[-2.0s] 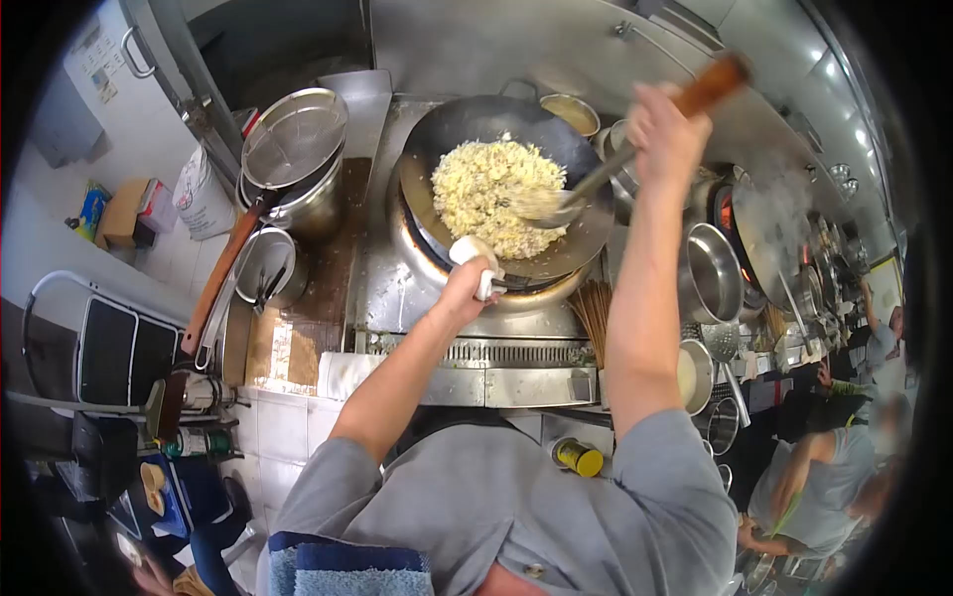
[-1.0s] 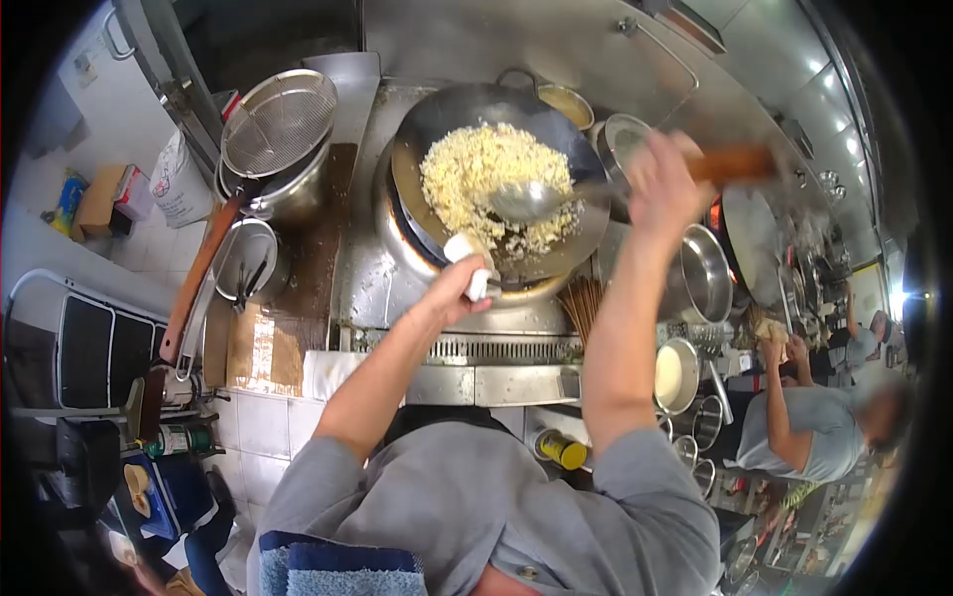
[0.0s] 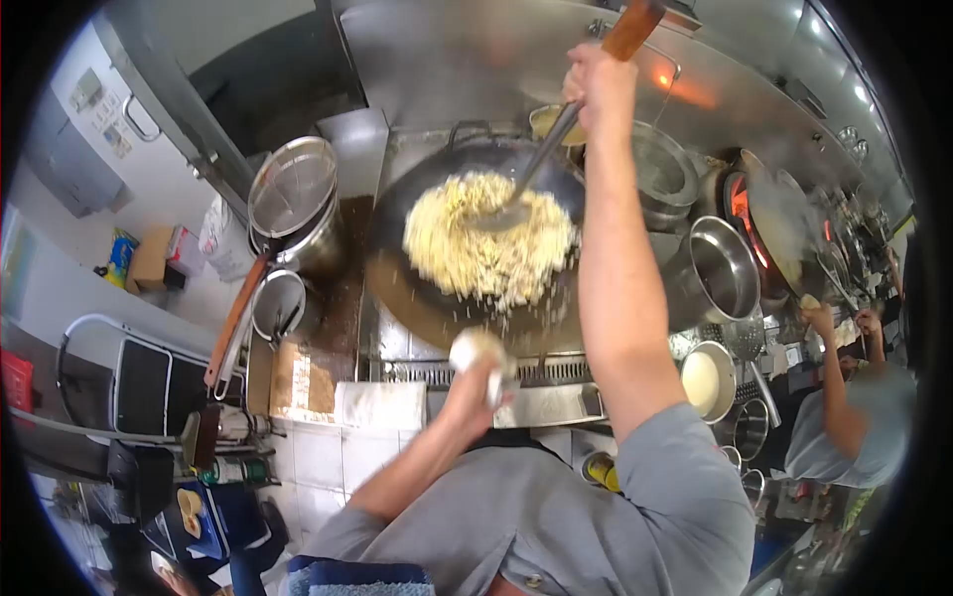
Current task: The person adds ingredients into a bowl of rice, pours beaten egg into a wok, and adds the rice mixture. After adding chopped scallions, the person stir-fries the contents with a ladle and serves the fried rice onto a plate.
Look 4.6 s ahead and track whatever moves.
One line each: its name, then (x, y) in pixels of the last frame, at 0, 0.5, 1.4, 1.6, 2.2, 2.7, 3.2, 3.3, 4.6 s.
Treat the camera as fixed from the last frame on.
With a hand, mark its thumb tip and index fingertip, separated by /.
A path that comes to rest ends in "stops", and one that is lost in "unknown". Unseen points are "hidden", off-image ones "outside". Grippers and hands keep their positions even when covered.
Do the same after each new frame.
large black wok: (484, 250) (501, 228) (477, 271) (504, 234) (500, 233) (489, 252) (495, 251) (499, 245) hidden
metal ladle with wooden handle: (560, 128) (584, 213) (584, 151) (543, 197) (573, 228) (588, 157) (609, 225) (595, 240) hidden
small folded white cloth: (481, 358) (473, 313) (454, 393) (475, 315) (468, 315) (471, 361) (467, 358) (467, 330) hidden
left hand: (494, 364)/(496, 348) (486, 310)/(492, 307) (469, 380)/(477, 370) (482, 314)/(490, 312) (477, 326)/(486, 323) (482, 355)/(489, 344) (474, 358)/(481, 348) (475, 333)/(483, 329) (534, 279)/(544, 285)
right hand: (577, 57)/(588, 71) (587, 145)/(598, 169) (594, 51)/(616, 71) (547, 137)/(554, 158) (592, 136)/(598, 153) (595, 97)/(604, 118) (613, 133)/(625, 163) (601, 151)/(608, 180) outside

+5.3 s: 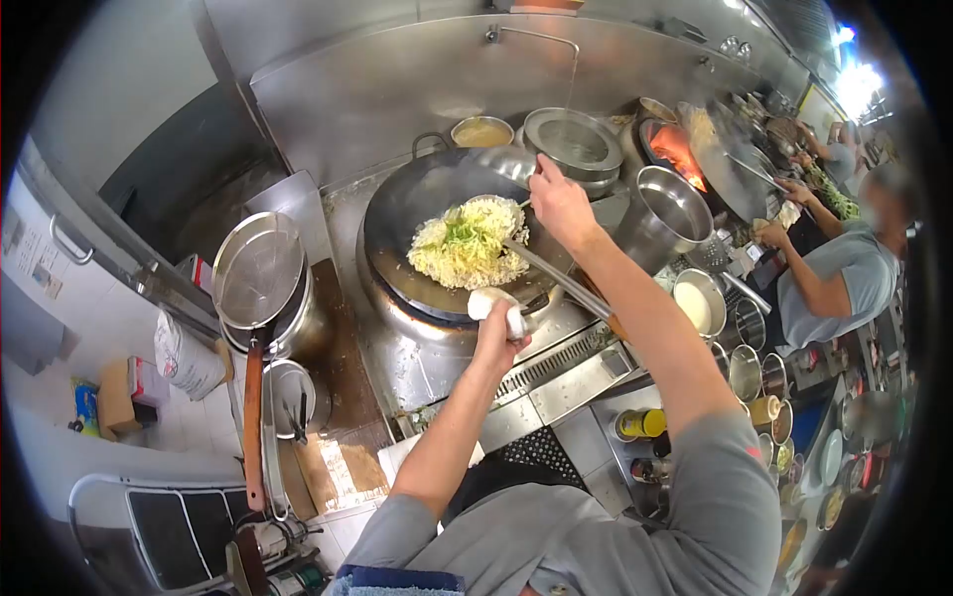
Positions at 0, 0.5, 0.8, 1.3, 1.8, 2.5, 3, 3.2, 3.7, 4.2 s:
large black wok: (465, 231) (530, 250) (527, 251) (522, 252) (515, 236) (487, 237) (533, 240) (516, 232) (481, 238) (472, 231)
metal ladle with wooden handle: (566, 282) (566, 282) (566, 282) (566, 282) (566, 282) (566, 282) (566, 282) (566, 282) (564, 279) (563, 250)
small folded white cloth: (496, 308) (512, 324) (503, 320) (490, 313) (506, 321) (500, 311) (516, 317) (501, 316) (495, 308) (494, 309)
small steel bowl: (506, 170) (787, 351) (778, 524) outside outside outside outside hidden hidden hidden
squeeze bottle of amber liquid: (762, 410) (762, 410) (762, 410) (762, 410) (835, 376) (674, 247) (796, 405) (772, 413) stops
right hand: (543, 199)/(542, 193) (723, 321)/(717, 318) unknown

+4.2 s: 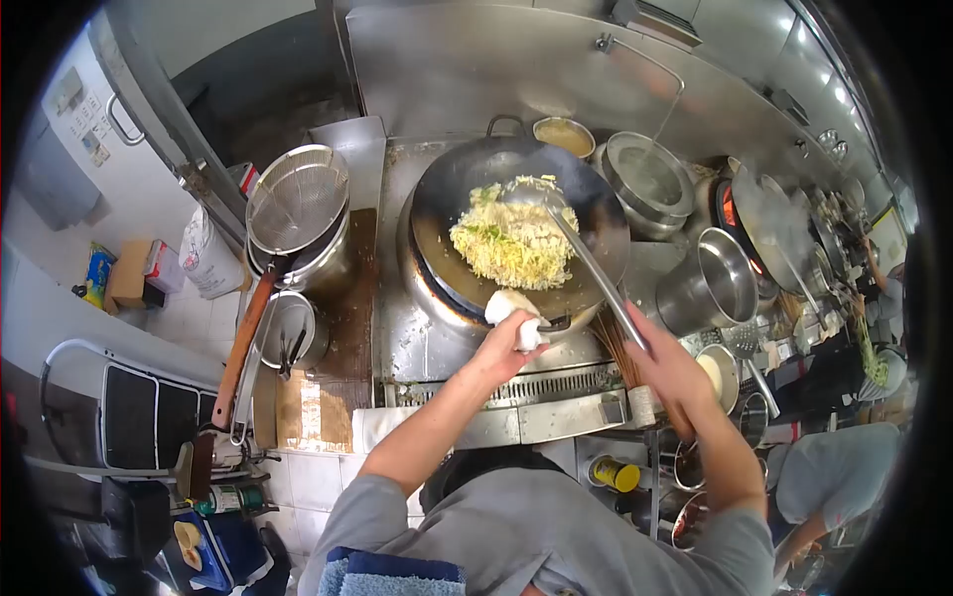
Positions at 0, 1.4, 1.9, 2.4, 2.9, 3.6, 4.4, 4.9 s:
large black wok: (520, 231) (553, 255) (548, 281) (536, 277) (518, 241) (526, 237) (534, 287) (527, 230)
metal ladle with wooden handle: (603, 283) (629, 359) (619, 336) (630, 320) (637, 294) (615, 194) (632, 144) (634, 194)
small folded white cloth: (515, 316) (524, 333) (531, 394) (523, 391) (512, 313) (524, 318) (522, 401) (505, 309)
left hand: (529, 316)/(533, 316) (531, 352)/(536, 348) (545, 385)/(543, 369) (538, 383)/(536, 366) (529, 313)/(530, 312) (536, 318)/(535, 316) (536, 383)/(538, 375) (517, 309)/(520, 310)
right hand: (631, 359)/(633, 309) (657, 420)/(655, 426) (642, 400)/(635, 402) (655, 385)/(651, 390) (742, 321)/(698, 290) (641, 102)/(649, 117) (663, 57)/(659, 77) (631, 113)/(642, 128)

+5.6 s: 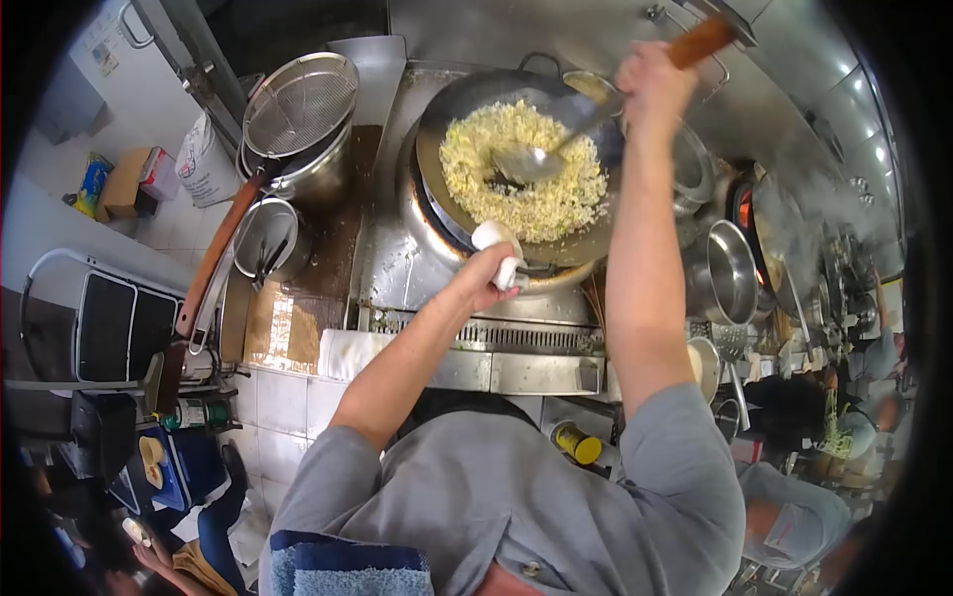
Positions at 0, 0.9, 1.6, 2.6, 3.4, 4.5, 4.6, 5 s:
large black wok: (521, 171) (531, 169) (546, 189) (552, 199) (528, 224) (521, 168) stops
metal ladle with wooden handle: (603, 112) (650, 167) (647, 163) (649, 160) (696, 91) (601, 120) (616, 123) (634, 178)
small folded white cloth: (499, 247) (499, 248) (514, 274) (512, 285) (490, 350) (496, 248) stops
left hand: (513, 252)/(515, 253) (515, 256)/(518, 248) (522, 283)/(526, 275) (520, 308)/(521, 298) (505, 344)/(505, 325) (512, 250)/(514, 249) stops
right hand: (640, 61)/(654, 81) (669, 69)/(677, 87) (672, 101)/(673, 114) (673, 94)/(681, 116) (744, 10)/(737, 16) (634, 51)/(646, 66) (649, 64)/(666, 87) (670, 123)/(682, 155)

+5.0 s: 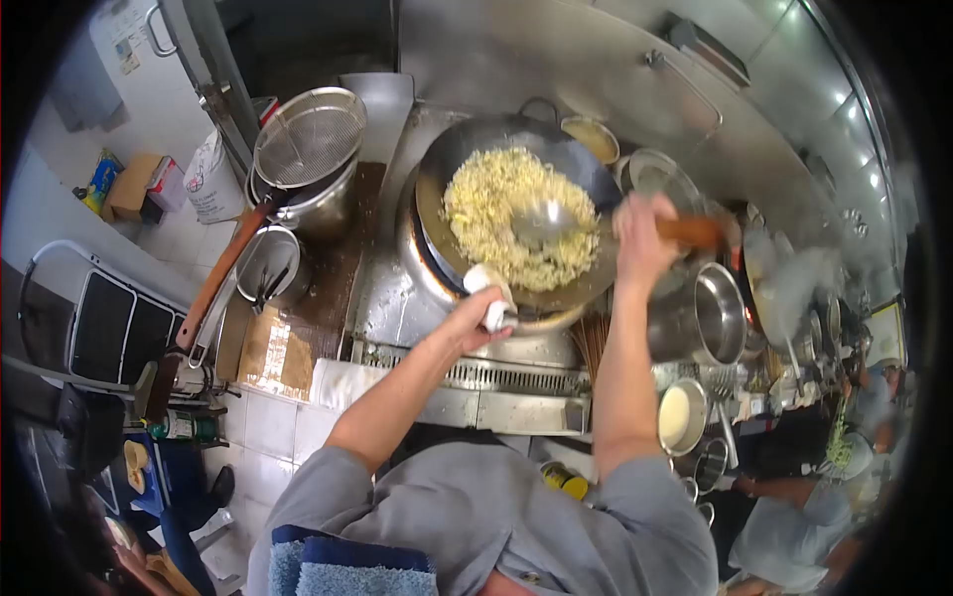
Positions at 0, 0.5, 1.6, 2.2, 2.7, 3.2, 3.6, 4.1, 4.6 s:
large black wok: (518, 213) (523, 211) (536, 245) (516, 248) (527, 248) (506, 280) (510, 283) (533, 242) (526, 251)
metal ladle with wooden handle: (618, 228) (629, 161) (647, 188) (646, 299) (629, 217) (690, 197) (701, 210) (640, 273) (639, 194)
small folded white cloth: (490, 291) (489, 291) (500, 343) (471, 330) (491, 331) (456, 409) (466, 411) (485, 309) (486, 353)
left hand: (503, 295)/(505, 295) (501, 296)/(503, 294) (508, 348)/(512, 341) (486, 355)/(494, 349) (496, 338)/(499, 332) (477, 397)/(479, 377) (486, 397)/(490, 380) (495, 345)/(503, 343) (494, 360)/(498, 349)
right hand: (654, 175)/(664, 205) (677, 106)/(686, 118) (667, 137)/(670, 155) (701, 197)/(699, 231) (660, 158)/(665, 179) (724, 127)/(735, 153) (734, 136)/(744, 167) (674, 187)/(682, 215) (666, 142)/(675, 165)

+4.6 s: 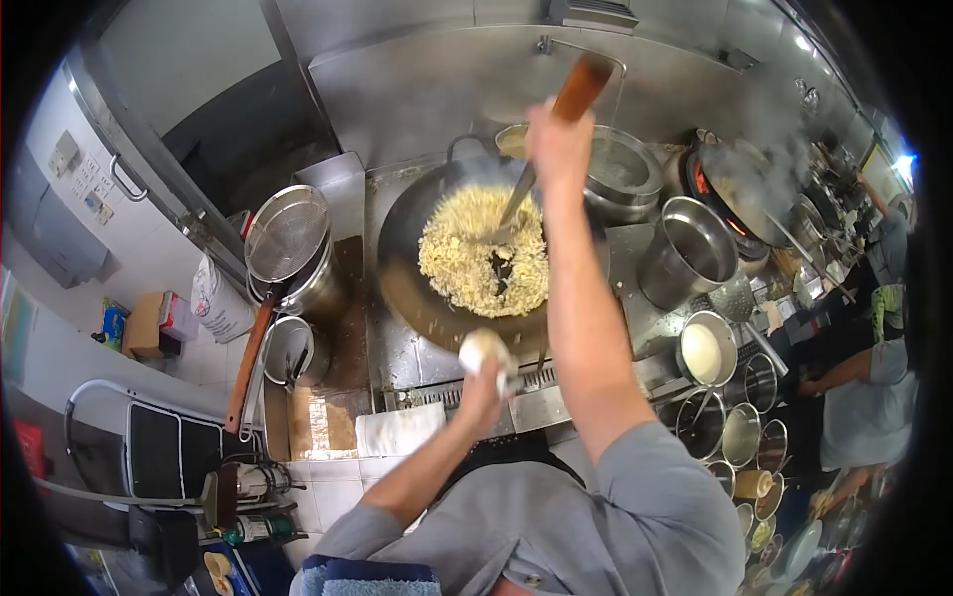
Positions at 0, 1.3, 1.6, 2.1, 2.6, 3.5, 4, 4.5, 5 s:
large black wok: (487, 258) (474, 230) (468, 232) (462, 230) (463, 234) (494, 251) (486, 283) (513, 270) (510, 249)
metal ladle with wooden handle: (533, 167) (524, 131) (500, 174) (533, 208) (515, 165) (546, 175) (579, 145) (623, 213) (631, 350)
small folded white cloth: (487, 356) (468, 303) (468, 305) (467, 305) (468, 304) (494, 335) (482, 407) (482, 369) (465, 318)
left hand: (494, 358)/(497, 350) (481, 301)/(485, 304) (481, 302)/(486, 309) (483, 302)/(486, 306) (485, 301)/(489, 301) (502, 341)/(504, 334) (495, 390)/(491, 373) (487, 366)/(495, 362) (468, 303)/(478, 305)
right hand: (534, 115)/(548, 129) (517, 71)/(529, 76) (490, 92)/(505, 96) (534, 137)/(543, 149) (510, 80)/(527, 92) (548, 124)/(565, 140) (575, 86)/(592, 103) (615, 148)/(625, 172) (657, 389)/(629, 344)

